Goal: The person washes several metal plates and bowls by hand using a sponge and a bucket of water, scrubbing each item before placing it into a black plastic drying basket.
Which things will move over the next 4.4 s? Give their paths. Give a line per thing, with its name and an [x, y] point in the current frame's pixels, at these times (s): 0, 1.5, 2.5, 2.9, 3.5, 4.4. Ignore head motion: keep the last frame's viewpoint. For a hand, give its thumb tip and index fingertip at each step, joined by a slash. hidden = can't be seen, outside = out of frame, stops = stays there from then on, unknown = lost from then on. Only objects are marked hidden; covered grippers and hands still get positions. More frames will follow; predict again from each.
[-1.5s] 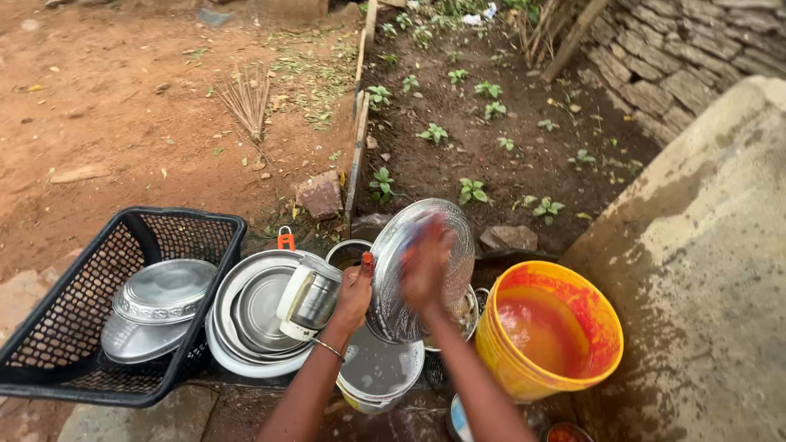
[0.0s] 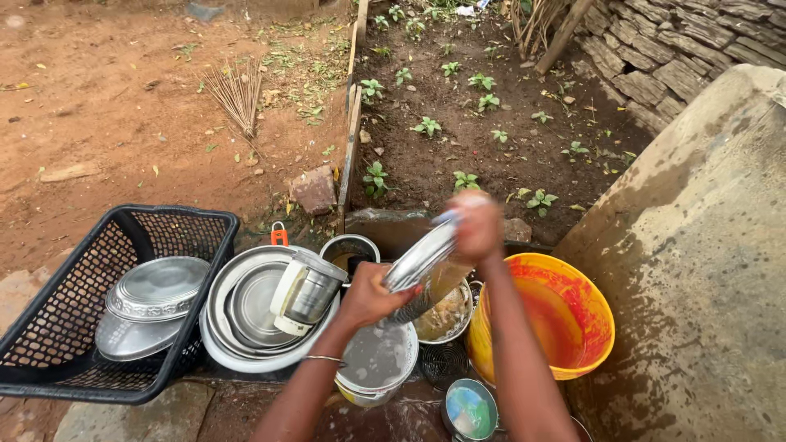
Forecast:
round steel plate: [426, 264] [423, 267] [446, 243] [445, 269] [433, 266] [426, 270]
blue scrubbing sponge: [447, 217] [493, 252] [475, 404] stops
left hand: [418, 291]/[410, 286] [377, 255]/[374, 273] [385, 320]/[381, 304] [385, 301]/[393, 299] [377, 313]/[386, 312] [370, 292]/[381, 288]
right hand: [454, 225]/[449, 219] [484, 270]/[492, 252] [480, 261]/[481, 250] [482, 277]/[487, 261] [472, 277]/[472, 266] [464, 285]/[460, 275]

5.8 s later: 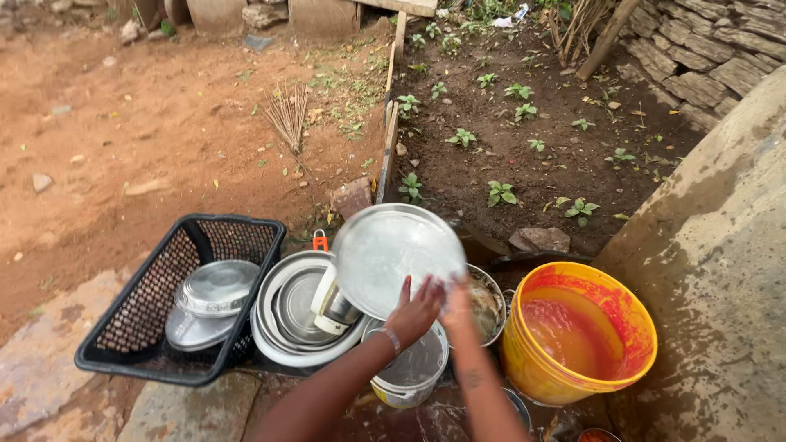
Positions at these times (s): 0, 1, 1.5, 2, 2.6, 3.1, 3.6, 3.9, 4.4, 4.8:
round steel plate: [399, 262] [406, 261] [426, 250] [392, 233] [465, 259] [558, 249] [540, 234] [510, 248] [572, 251] [546, 234]
left hand: [426, 315]/[433, 304] [383, 264]/[390, 242] [369, 229]/[381, 233] [337, 223]/[349, 221] [407, 234]/[415, 234] [505, 211]/[512, 220] [485, 210]/[496, 214] [460, 216]/[470, 217] [508, 214]/[516, 219] [483, 208]/[491, 206]
right hand: [453, 272]/[456, 264] [463, 225]/[455, 223] [385, 218]/[403, 187] [450, 236]/[452, 239] [600, 263]/[583, 262] [540, 209]/[571, 180] [597, 288]/[577, 296] [602, 257]/[569, 256] [554, 222]/[586, 207] [581, 285]/[577, 286]

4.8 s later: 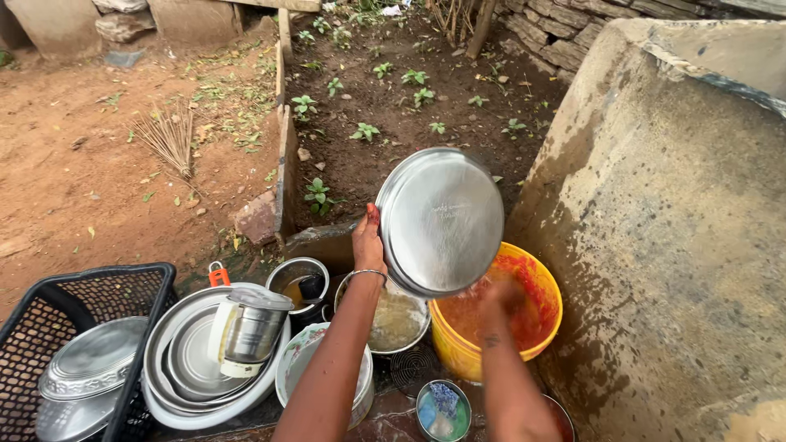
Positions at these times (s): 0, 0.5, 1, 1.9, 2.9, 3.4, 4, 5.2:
round steel plate: [440, 222] [444, 228] [474, 221] [400, 269] [417, 257] [432, 282] [425, 289] [416, 247]
left hand: [374, 210]/[383, 205] [376, 218]/[387, 214] [401, 206]/[418, 211] [346, 255]/[345, 233] [358, 270]/[368, 259] [363, 276]/[377, 265] [365, 270]/[372, 261] [354, 234]/[354, 220]
right hand: [486, 261]/[485, 262] [423, 230]/[419, 212] [539, 179]/[537, 179] [486, 238]/[476, 241] [362, 320]/[352, 287] [370, 309]/[369, 286] [355, 317]/[352, 295] [409, 241]/[448, 225]

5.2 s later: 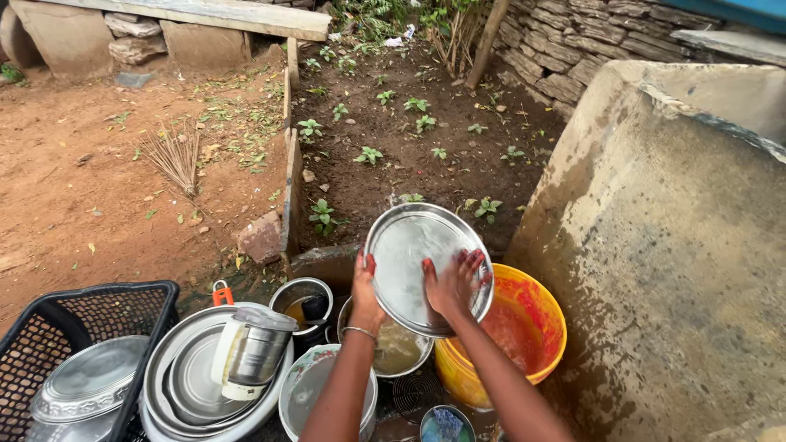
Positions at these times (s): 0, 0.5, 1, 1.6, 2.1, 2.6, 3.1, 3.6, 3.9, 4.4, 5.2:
round steel plate: [429, 269] [442, 254] [496, 239] [473, 247] [484, 239] [465, 255] [515, 263] [465, 231] [352, 212] [65, 344] [68, 384]
left hand: [368, 255]/[367, 241] [405, 212]/[406, 203] [483, 226]/[460, 232] [427, 220]/[420, 241] [450, 221]/[448, 228] [440, 213]/[425, 225] [512, 223]/[506, 227] [397, 226]/[405, 226] [290, 219]/[300, 219] [59, 364]/[62, 361] [64, 397]/[72, 399]
right hand: [421, 263]/[459, 247] [457, 307]/[436, 271] [543, 225]/[551, 205] [462, 254]/[458, 239] [521, 201]/[522, 206] [522, 262]/[506, 259] [553, 203]/[541, 213] [518, 231]/[505, 238] [433, 238]/[434, 225] [411, 301]/[427, 284] [412, 371]/[409, 359]

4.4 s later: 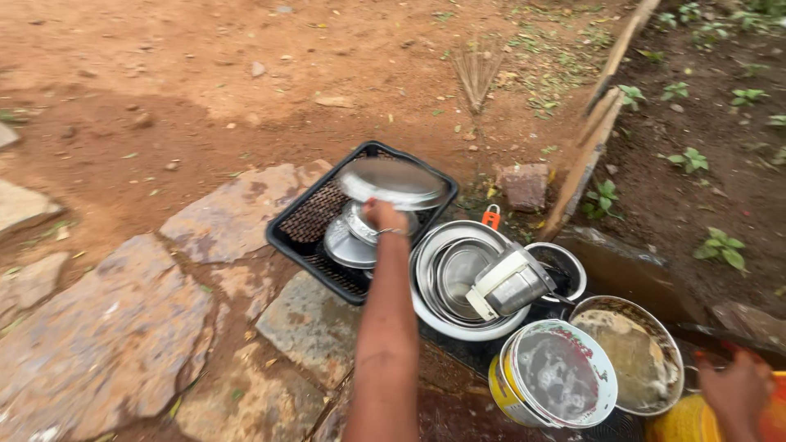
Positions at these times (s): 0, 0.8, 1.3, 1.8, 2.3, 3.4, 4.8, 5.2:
round steel plate: [392, 184] [364, 213] [366, 220] stops
blue scrubbing sponge: outside outside outside outside outside outside outside [652, 425]
steel mixer jar with white handle: [510, 284] [510, 284] [510, 284] [515, 274] [518, 265] [652, 342] [662, 368] [662, 368]
clear plastic jar lid: [534, 266] [534, 266] [534, 266] [537, 259] [542, 251] [674, 343] [693, 296] [659, 340]
left hand: [376, 195]/[378, 193] [359, 217]/[359, 221] [442, 198]/[446, 195] [532, 250]/[503, 236] [531, 238]/[508, 242] [651, 331]/[623, 319] [656, 305]/[680, 287] [632, 299]/[625, 293]
right hand: [696, 347]/[732, 345] [642, 409]/[646, 397] outside outside outside outside outside [719, 435]/[693, 432]

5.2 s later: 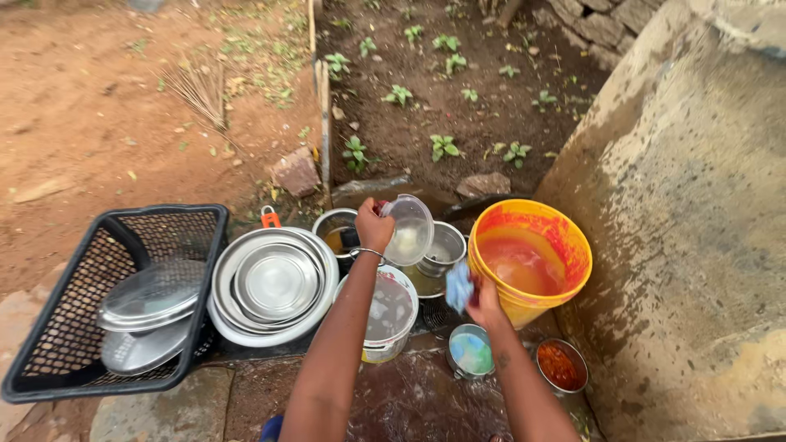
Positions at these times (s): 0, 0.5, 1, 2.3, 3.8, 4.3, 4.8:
blue scrubbing sponge: [459, 286] [387, 271] [397, 246] [406, 254] [391, 260] [399, 269] [392, 270]
clear plastic jar lid: [405, 230] [404, 240] [408, 245] [419, 229] [396, 246] [409, 248] [399, 252]
left hand: [387, 213]/[381, 211] [394, 222]/[378, 226] [387, 236]/[379, 238] [412, 239]/[381, 216] [389, 249]/[374, 230] [399, 251]/[383, 228] [392, 242]/[382, 234]
right hand: [478, 265]/[467, 274] [395, 286]/[390, 263] [406, 298]/[391, 252] [398, 265]/[397, 248] [400, 287]/[385, 265] [391, 281]/[384, 263] [394, 291]/[388, 270]

